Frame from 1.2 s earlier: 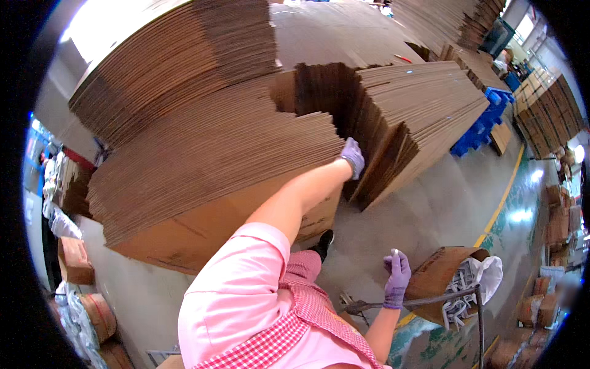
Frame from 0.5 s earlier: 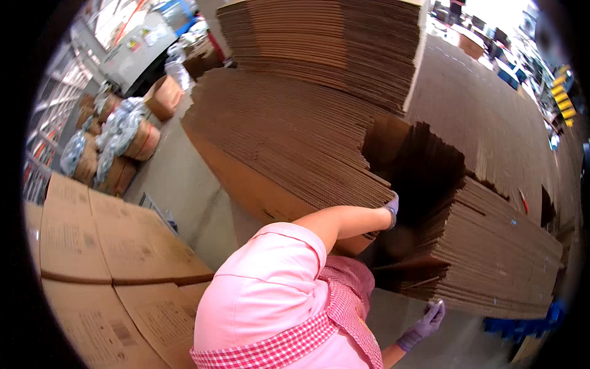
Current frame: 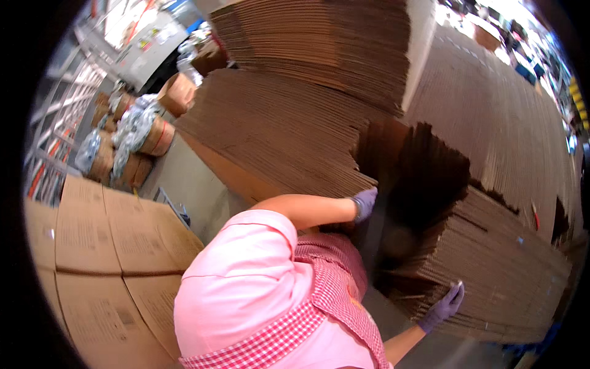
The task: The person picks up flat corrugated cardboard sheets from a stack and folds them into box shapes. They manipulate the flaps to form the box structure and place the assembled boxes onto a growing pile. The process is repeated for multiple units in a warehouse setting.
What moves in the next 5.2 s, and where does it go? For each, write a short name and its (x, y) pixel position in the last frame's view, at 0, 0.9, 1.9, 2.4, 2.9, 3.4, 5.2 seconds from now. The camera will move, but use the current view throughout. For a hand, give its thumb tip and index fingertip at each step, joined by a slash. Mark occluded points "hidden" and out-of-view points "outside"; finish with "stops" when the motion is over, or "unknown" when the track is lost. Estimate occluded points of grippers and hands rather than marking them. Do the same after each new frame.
small white chalk piece: (459, 283) (467, 275) outside hidden outside (452, 354) hidden
flat printed cardboard box: (476, 312) (476, 312) (476, 312) (453, 354) outside outside outside
flat printed cardboard box: hidden hidden hidden (487, 328) (487, 328) (483, 319) (460, 365)
left hand: (361, 215)/(364, 205) (375, 221)/(385, 202) (496, 338)/(517, 326) outside (508, 343)/(521, 338) (497, 336)/(507, 327) outside/(483, 368)
right hand: (456, 285)/(460, 281) (463, 279)/(466, 275) outside unknown

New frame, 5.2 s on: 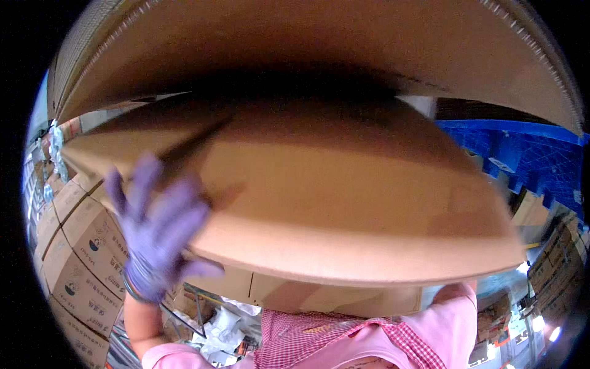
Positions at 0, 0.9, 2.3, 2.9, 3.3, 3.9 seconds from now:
small white chalk piece: hidden (465, 171) (370, 174) (375, 164) (370, 166) (362, 169)
flat printed cardboard box: (304, 46) (274, 205) hidden hidden hidden hidden
flat printed cardboard box: hidden hidden (276, 79) (287, 197) (287, 197) hidden
left hand: (220, 260)/(196, 209) (205, 280)/(179, 225) (148, 102)/(121, 65) (176, 64)/(161, 17) unknown
right hand: (419, 172)/(417, 174) (462, 175)/(459, 171) (376, 169)/(378, 167) (376, 164)/(377, 167) (373, 184)/(375, 182) (365, 170)/(369, 168)

